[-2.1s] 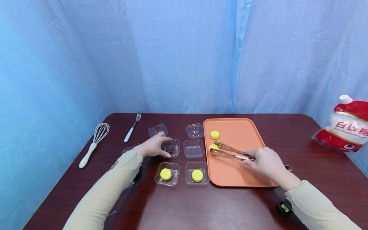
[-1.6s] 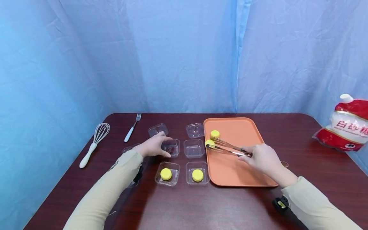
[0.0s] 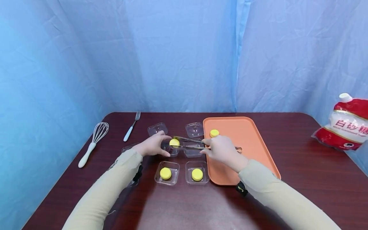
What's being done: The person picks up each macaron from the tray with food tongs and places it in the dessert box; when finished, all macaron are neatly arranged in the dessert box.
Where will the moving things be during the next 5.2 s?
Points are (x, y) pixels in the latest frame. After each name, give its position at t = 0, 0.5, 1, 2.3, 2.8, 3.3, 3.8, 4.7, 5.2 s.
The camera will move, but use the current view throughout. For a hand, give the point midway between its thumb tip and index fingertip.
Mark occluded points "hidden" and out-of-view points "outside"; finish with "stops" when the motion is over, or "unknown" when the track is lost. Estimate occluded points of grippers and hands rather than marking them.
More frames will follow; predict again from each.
metal food tongs: (202, 145) (196, 146) (194, 146) (201, 145) (217, 141) (234, 137) (241, 140) stops
right hand: (204, 147) (202, 151) (195, 147) (203, 147) (217, 144) (232, 139) (240, 144) stops

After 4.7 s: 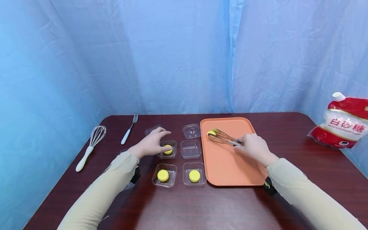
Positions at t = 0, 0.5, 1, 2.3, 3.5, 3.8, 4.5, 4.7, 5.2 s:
metal food tongs: (237, 142) (237, 142) (237, 143) (237, 143) (239, 141) (238, 140) (226, 136) stops
yellow macaron: (212, 135) (212, 135) (212, 135) (212, 134) (209, 132) (204, 131) stops
left hand: (175, 140) (183, 140) (189, 144) (191, 148) stops
right hand: (238, 146) (237, 147) (237, 147) (237, 147) (238, 144) (237, 143) (227, 142) stops

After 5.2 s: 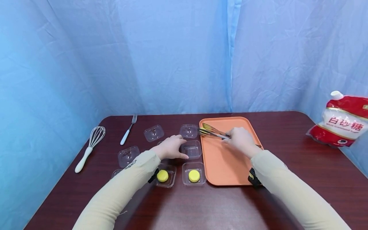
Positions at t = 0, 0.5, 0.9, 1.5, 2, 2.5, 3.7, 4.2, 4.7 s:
metal food tongs: (225, 136) (229, 136) (233, 136) (233, 142) (229, 147) (224, 150) (221, 151) (223, 149) (230, 149)
yellow macaron: (204, 130) (205, 129) (205, 129) (204, 134) (197, 141) (194, 146) (192, 151) stops
right hand: (226, 140) (228, 138) (230, 137) (231, 142) (226, 148) (222, 151) (219, 151) (221, 150) (229, 148)

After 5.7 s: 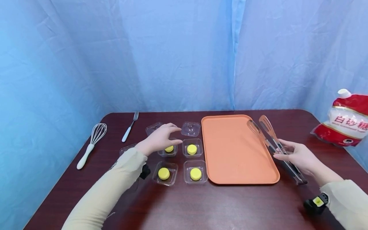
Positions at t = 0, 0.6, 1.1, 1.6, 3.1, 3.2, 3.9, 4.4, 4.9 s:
metal food tongs: (277, 149) (285, 154) stops
clear plastic lid: (123, 176) (123, 176) (123, 176) (123, 176) (121, 178) (122, 178) (120, 177) (115, 181) (120, 177)
left hand: (185, 136) (169, 141) (151, 151) (137, 163) (133, 185) (132, 184) (130, 181) (123, 178) (124, 169)
right hand: (275, 146) (284, 150) (287, 151) (290, 151) (265, 153) (260, 155) (235, 159) (226, 162) (218, 162)

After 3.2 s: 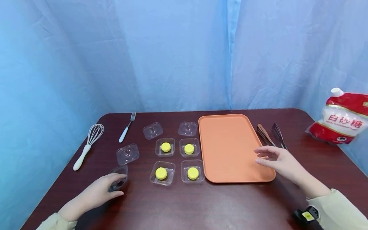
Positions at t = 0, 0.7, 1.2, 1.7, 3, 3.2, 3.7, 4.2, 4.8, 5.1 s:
clear plastic lid: (118, 178) (116, 177) (111, 181) (116, 177) (168, 149) (174, 148) (185, 147) (188, 149) (189, 163) (190, 165)
left hand: (129, 185) (128, 181) (120, 178) (121, 169) (165, 143) (171, 142) (179, 141) (181, 143) (188, 160) (188, 162)
right hand: (256, 154) (232, 158) (222, 161) (215, 161) (192, 156) (190, 155) (191, 151) (193, 151) (196, 160) (196, 162)

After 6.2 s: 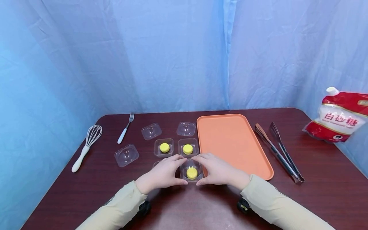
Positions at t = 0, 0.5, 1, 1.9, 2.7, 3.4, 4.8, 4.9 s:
left hand: (190, 170) (190, 170) (191, 171) (191, 172) (184, 165) (157, 157) (138, 155) (138, 155)

